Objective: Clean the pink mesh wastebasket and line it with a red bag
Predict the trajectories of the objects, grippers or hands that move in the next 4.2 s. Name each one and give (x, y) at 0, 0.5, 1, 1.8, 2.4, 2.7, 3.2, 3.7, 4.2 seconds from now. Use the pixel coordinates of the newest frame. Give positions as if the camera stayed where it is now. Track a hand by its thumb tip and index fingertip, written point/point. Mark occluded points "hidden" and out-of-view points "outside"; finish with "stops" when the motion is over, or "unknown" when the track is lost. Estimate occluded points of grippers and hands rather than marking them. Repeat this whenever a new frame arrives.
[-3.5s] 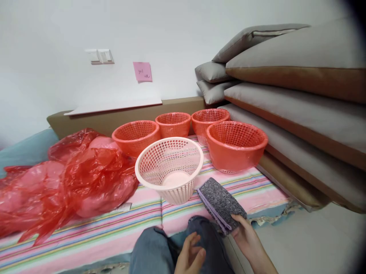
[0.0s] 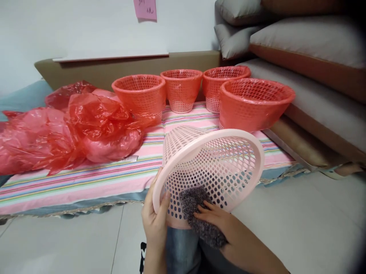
gray and purple cleaning cloth: (201, 215) (215, 188) (217, 208) (208, 201) (199, 193) (196, 190) (201, 160) (192, 161) (185, 161)
left hand: (166, 193)/(157, 178) (161, 235)/(155, 233) (202, 202)/(200, 190) (202, 194)/(187, 183) (212, 208)/(191, 190) (204, 206)/(190, 188) (170, 204)/(141, 191) (141, 172)/(152, 163) (165, 136)/(169, 135)
right hand: (218, 239)/(194, 213) (228, 187)/(220, 183) (234, 225)/(234, 198) (221, 217)/(206, 197) (208, 211)/(199, 187) (207, 209)/(200, 185) (203, 170)/(198, 154) unknown

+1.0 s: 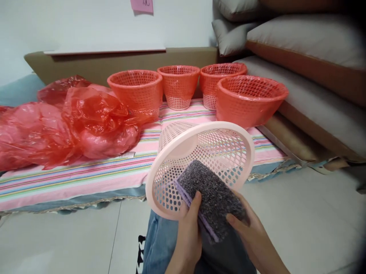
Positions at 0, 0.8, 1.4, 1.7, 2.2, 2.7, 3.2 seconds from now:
gray and purple cleaning cloth: (210, 199) (202, 193) (194, 186) (192, 183) (196, 155) (188, 156) (181, 157)
left hand: (197, 194)/(195, 184) (196, 187)/(183, 177) (206, 199)/(187, 184) (199, 198)/(185, 182) (165, 196)/(137, 182) (137, 166)/(148, 157) (162, 132)/(166, 131)
right hand: (226, 215)/(227, 191) (214, 208)/(200, 189) (202, 203)/(194, 181) (201, 201)/(195, 178) (199, 165)/(194, 149) unknown

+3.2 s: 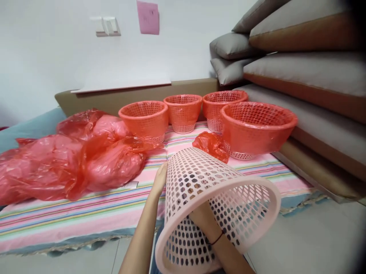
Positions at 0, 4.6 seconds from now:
left hand: (169, 162)/(173, 160) (166, 252)/(154, 225)
right hand: (184, 202)/(183, 182) (190, 210)/(182, 189)

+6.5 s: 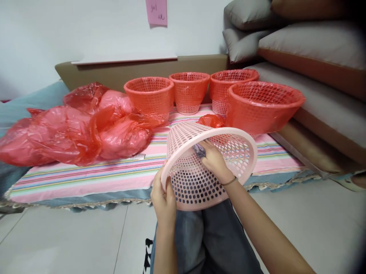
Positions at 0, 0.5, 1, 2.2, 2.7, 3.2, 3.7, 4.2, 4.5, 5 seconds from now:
gray and purple cleaning cloth: (200, 150) (193, 154) (193, 193) (203, 209) (216, 181) (189, 160) (189, 160) stops
left hand: (169, 178)/(167, 166) (183, 185)/(166, 173) (170, 181)/(156, 172) (170, 180)/(166, 169) (170, 183)/(164, 169) (171, 185)/(164, 173) (178, 190)/(164, 182) (179, 191)/(161, 187) stops
right hand: (204, 158)/(196, 143) (191, 165)/(186, 154) (206, 214)/(185, 194) (219, 233)/(194, 204) (220, 193)/(211, 171) (192, 171)/(183, 158) (191, 171)/(184, 157) (189, 166)/(188, 163) (191, 163)/(187, 161) (188, 159)/(186, 155)

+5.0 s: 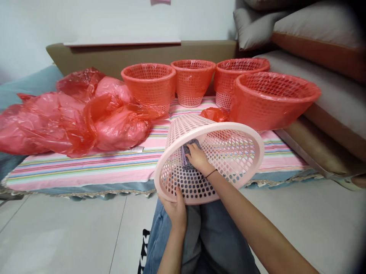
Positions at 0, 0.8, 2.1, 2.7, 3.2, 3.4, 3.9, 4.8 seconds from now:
pink mesh wastebasket: (206, 158) (208, 160) (209, 159) (216, 156) (212, 157) (212, 159) (214, 166) (211, 161)
gray and purple cleaning cloth: (190, 152) (189, 158) (195, 189) (191, 147) (190, 166) (192, 197) (203, 152) (204, 152)
left hand: (178, 185)/(160, 180) (177, 187)/(162, 181) (179, 186)/(162, 181) (179, 171)/(170, 159) (168, 172)/(165, 167) (165, 172)/(159, 163) (167, 170)/(165, 164) (162, 168)/(159, 162)
right hand: (187, 154)/(185, 149) (182, 165)/(183, 152) (196, 196)/(189, 177) (187, 154)/(185, 143) (194, 179)/(183, 165) (199, 217)/(180, 195) (200, 159)/(193, 145) (173, 145)/(175, 146)

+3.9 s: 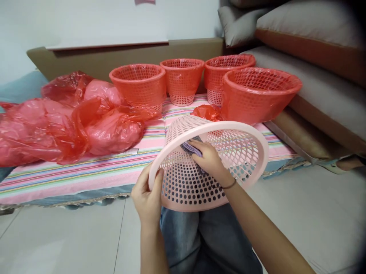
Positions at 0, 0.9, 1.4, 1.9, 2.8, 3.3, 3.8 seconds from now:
pink mesh wastebasket: (206, 161) (203, 157) (201, 156) (203, 156) (201, 157) (177, 158) (177, 160)
left hand: (160, 169)/(158, 163) (156, 168)/(153, 162) (154, 168)/(150, 161) (156, 169)/(153, 163) (156, 169)/(151, 163) (138, 169)/(132, 166) (137, 170)/(131, 167)
right hand: (194, 156)/(186, 143) (168, 144)/(170, 145) (167, 146)/(169, 148) (169, 146)/(170, 147) (175, 147)/(174, 149) (257, 156)/(260, 155) unknown

